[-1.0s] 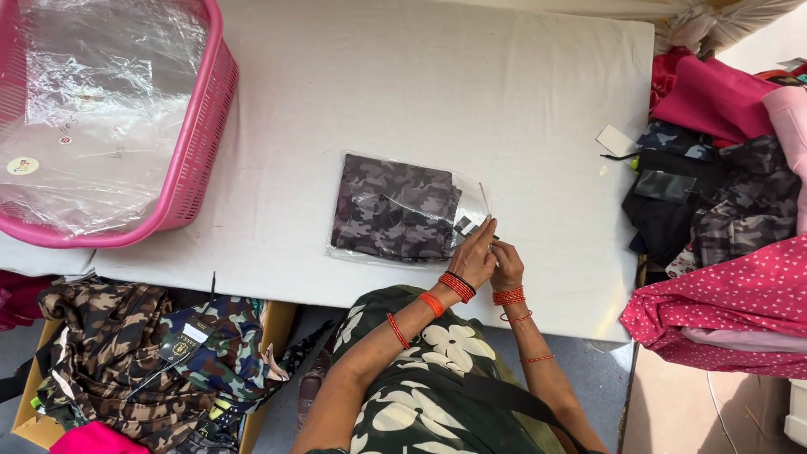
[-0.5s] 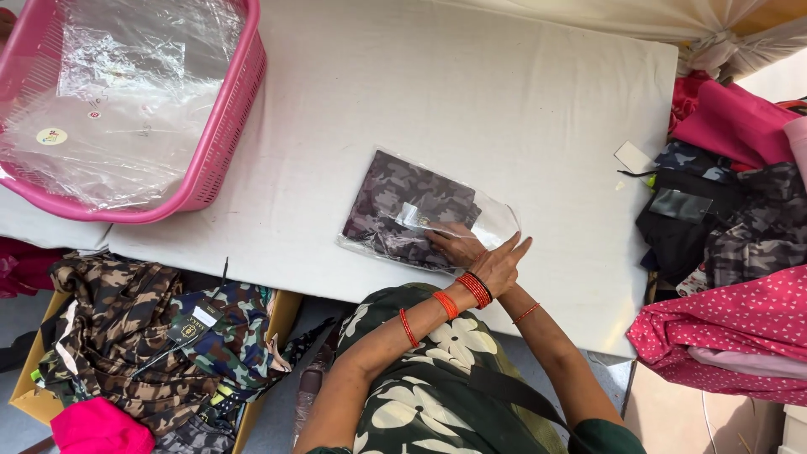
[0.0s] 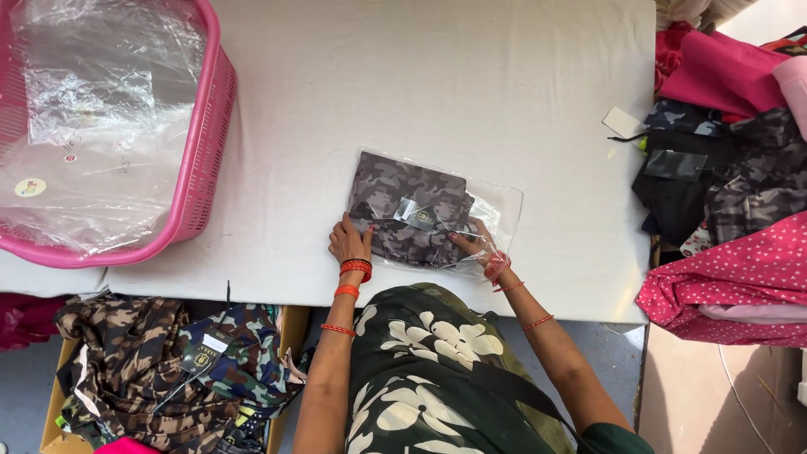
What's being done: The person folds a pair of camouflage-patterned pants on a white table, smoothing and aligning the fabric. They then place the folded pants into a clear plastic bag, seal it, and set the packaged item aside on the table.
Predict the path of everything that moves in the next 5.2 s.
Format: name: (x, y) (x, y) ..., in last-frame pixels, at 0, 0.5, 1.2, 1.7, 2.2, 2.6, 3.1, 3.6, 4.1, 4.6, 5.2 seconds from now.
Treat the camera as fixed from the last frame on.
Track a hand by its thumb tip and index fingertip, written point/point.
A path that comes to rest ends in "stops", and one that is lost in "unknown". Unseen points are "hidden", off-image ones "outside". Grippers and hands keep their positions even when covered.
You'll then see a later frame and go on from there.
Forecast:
folded grey camouflage pants: (409, 212) (443, 213) (435, 210) (435, 218) (433, 221) (433, 221) (433, 221) (437, 222) (435, 215) (436, 204) (431, 200)
clear plastic bag: (431, 216) (458, 210) (458, 214) (464, 219) (457, 220) (463, 221) (458, 219) (448, 218) (444, 210) (445, 199) (437, 195)
left hand: (371, 229)/(344, 214) (409, 256)/(382, 229) (475, 251)/(478, 215) (490, 238)/(494, 221) (475, 197)/(506, 196) (509, 180)/(488, 178) (502, 165)/(504, 161) (476, 177)/(473, 172) (481, 166)/(471, 159) (492, 182)/(489, 153) (428, 217)/(419, 190)
right hand: (452, 236)/(465, 217) (514, 207)/(511, 193) (550, 246)/(528, 245) (576, 276)/(573, 275) (483, 262)/(521, 255) (510, 267)/(532, 275) (512, 267)/(518, 261) (488, 263)/(489, 255) (485, 256)/(483, 257) (506, 243)/(511, 244) (476, 207)/(498, 186)

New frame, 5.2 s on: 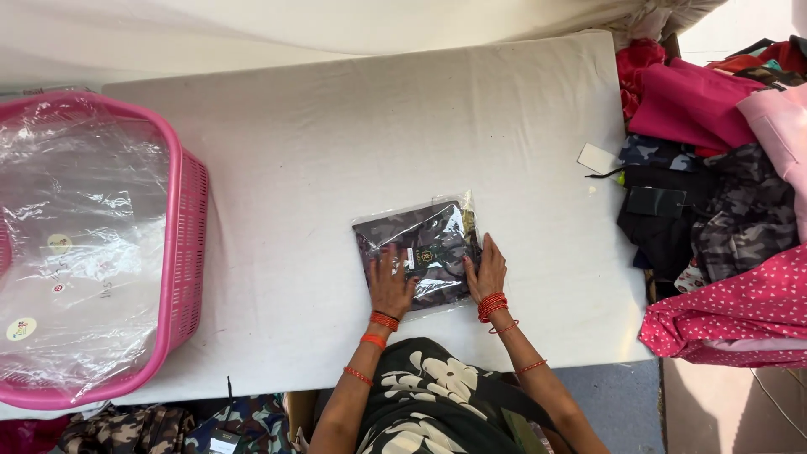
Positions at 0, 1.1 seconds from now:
folded grey camouflage pants: (415, 255) (387, 72)
clear plastic bag: (419, 253) (389, 70)
left hand: (414, 278)/(400, 251) (329, 245)/(305, 238)
right hand: (460, 261)/(479, 236) (419, 60)/(437, 54)

